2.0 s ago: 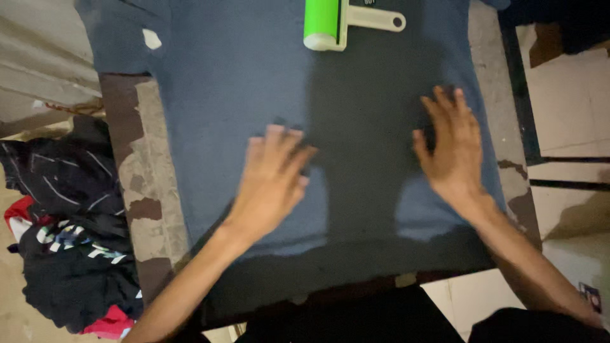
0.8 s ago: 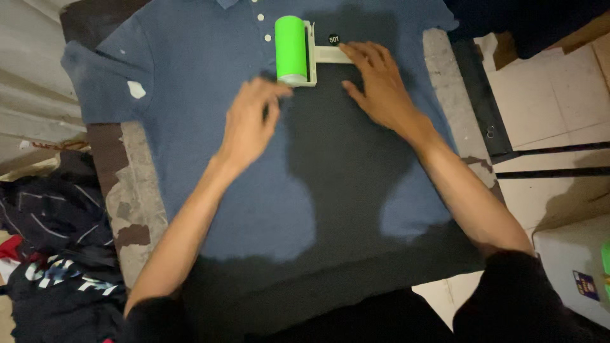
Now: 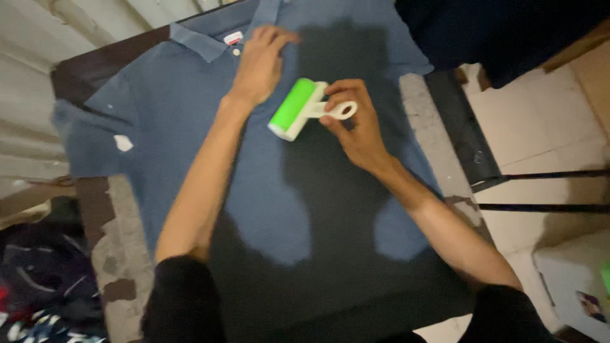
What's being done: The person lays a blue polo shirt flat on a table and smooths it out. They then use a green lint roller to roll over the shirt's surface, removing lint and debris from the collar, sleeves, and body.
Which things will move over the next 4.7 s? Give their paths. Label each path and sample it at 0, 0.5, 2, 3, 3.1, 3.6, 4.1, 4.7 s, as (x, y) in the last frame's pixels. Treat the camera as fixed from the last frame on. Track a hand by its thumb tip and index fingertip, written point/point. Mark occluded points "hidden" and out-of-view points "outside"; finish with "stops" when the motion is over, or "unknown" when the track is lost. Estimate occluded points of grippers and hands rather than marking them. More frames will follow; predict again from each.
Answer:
green lint roller with white handle: (304, 110) (338, 41) outside outside outside (331, 1) (331, 12) (330, 16)
left hand: (277, 59)/(296, 38) (291, 37)/(288, 10) (287, 31)/(287, 3) stops
right hand: (320, 117)/(329, 107) (340, 44)/(347, 42) (327, 17)/(337, 9) (326, 18)/(336, 5) (321, 20)/(333, 5) (330, 13)/(338, 10) (332, 16)/(340, 15) (333, 18)/(340, 16)

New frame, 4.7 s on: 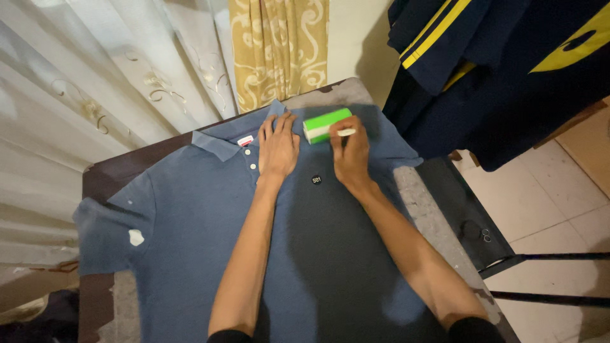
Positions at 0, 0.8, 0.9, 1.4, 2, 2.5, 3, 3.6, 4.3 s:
green lint roller with white handle: (329, 127) (326, 120) (322, 108) (347, 150) (374, 178) (330, 126) (340, 140) (382, 190) (321, 110)
left hand: (294, 135)/(293, 116) (293, 135)/(290, 117) (293, 135)/(290, 113) (305, 135)/(305, 120) (302, 135)/(303, 120) (293, 134)/(294, 113) (298, 137)/(296, 113) (301, 137)/(299, 120) (286, 135)/(289, 111)
right hand: (331, 129)/(337, 127) (323, 130)/(331, 124) (322, 131)/(330, 123) (360, 149)/(362, 150) (395, 172)/(392, 172) (336, 135)/(340, 130) (351, 155)/(352, 150) (402, 197)/(402, 198) (324, 129)/(331, 121)

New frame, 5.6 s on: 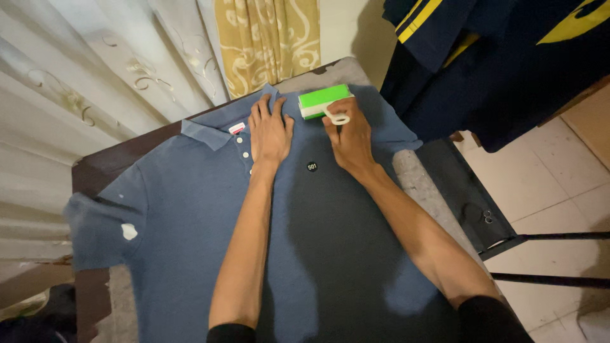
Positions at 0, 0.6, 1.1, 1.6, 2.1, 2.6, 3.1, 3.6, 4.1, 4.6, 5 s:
green lint roller with white handle: (326, 104) (326, 98) (323, 88) (319, 79) (342, 120) (395, 174) (328, 114) (328, 119) (376, 195) (375, 199) (372, 205)
left hand: (287, 116)/(281, 98) (288, 115)/(281, 97) (287, 114)/(281, 96) (286, 114)/(281, 95) (290, 117)/(286, 99) (291, 117)/(290, 99) (281, 119)/(283, 97) (286, 123)/(287, 102) (296, 123)/(301, 109) (289, 125)/(297, 108) (283, 126)/(268, 103)
right hand: (321, 116)/(332, 107) (325, 115)/(334, 105) (323, 116)/(331, 104) (319, 117)/(326, 101) (353, 137)/(357, 132) (428, 176)/(419, 178) (342, 120)/(344, 117) (339, 137)/(343, 131) (394, 212)/(400, 208) (390, 215)/(395, 209) (392, 237)/(397, 225)

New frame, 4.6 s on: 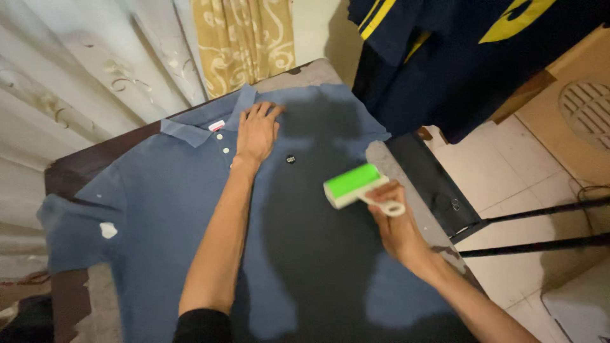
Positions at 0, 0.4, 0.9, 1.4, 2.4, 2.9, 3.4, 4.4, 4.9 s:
green lint roller with white handle: (357, 188) (355, 193) (339, 182) (347, 188) stops
blue polo shirt: (264, 250) (264, 250) (264, 250) (264, 250) (266, 239) (265, 225) (274, 217) (270, 215) (269, 214)
left hand: (276, 125)/(283, 108) (269, 125)/(255, 104) (261, 126)/(247, 106) (258, 127)/(247, 105) (264, 108)/(256, 88) (259, 96)/(255, 84) (316, 138)/(341, 129) (355, 132)/(359, 123) (303, 127)/(309, 110)
right hand: (372, 204)/(377, 198) (375, 224)/(379, 213) (352, 211)/(353, 198) (353, 277)/(340, 232) (357, 90)/(363, 90) (359, 81)/(361, 71) (399, 207)/(409, 198) (431, 274)/(451, 270) (393, 241)/(361, 219)

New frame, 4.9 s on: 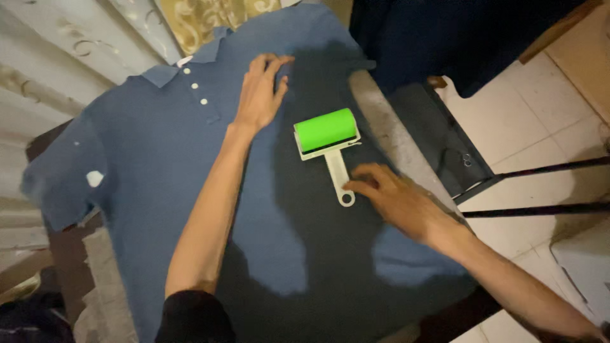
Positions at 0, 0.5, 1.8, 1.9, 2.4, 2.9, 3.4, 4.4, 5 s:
green lint roller with white handle: (329, 141) (320, 134) (319, 83) (330, 99) (321, 85) (355, 159) (327, 94) (347, 133) (319, 83)
left hand: (284, 81)/(289, 59) (283, 88)/(285, 68) (287, 95)/(287, 74) stops
right hand: (386, 204)/(350, 182) (350, 181)/(324, 169) (333, 108)/(335, 99) (342, 129)/(344, 122) (327, 110)/(328, 97) (371, 183)/(371, 168) (334, 117)/(335, 105) (360, 151)/(363, 141) (325, 104)/(327, 93)

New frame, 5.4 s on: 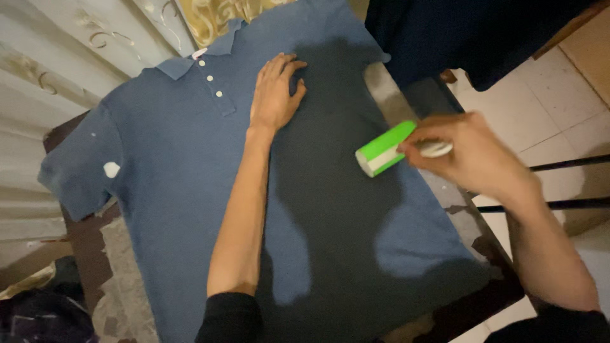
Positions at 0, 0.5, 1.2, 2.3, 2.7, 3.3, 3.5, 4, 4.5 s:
green lint roller with white handle: (391, 150) (350, 83) (398, 137) (395, 98) (380, 96) (378, 113) (351, 78) (370, 130) (343, 91)
left hand: (301, 81)/(303, 63) (302, 84)/(303, 64) (303, 81)/(303, 63) (303, 82)/(304, 64) (305, 82)/(305, 63) (304, 81)/(305, 62) (300, 79)/(298, 50) (300, 81)/(300, 66) (295, 79)/(299, 64)
right hand: (405, 156)/(403, 147) (356, 93)/(362, 88) (427, 142)/(429, 113) (422, 63)/(415, 63) (407, 60)/(401, 57) (383, 117)/(392, 107) (355, 74)/(371, 70) (383, 136)/(388, 131) (347, 89)/(355, 82)

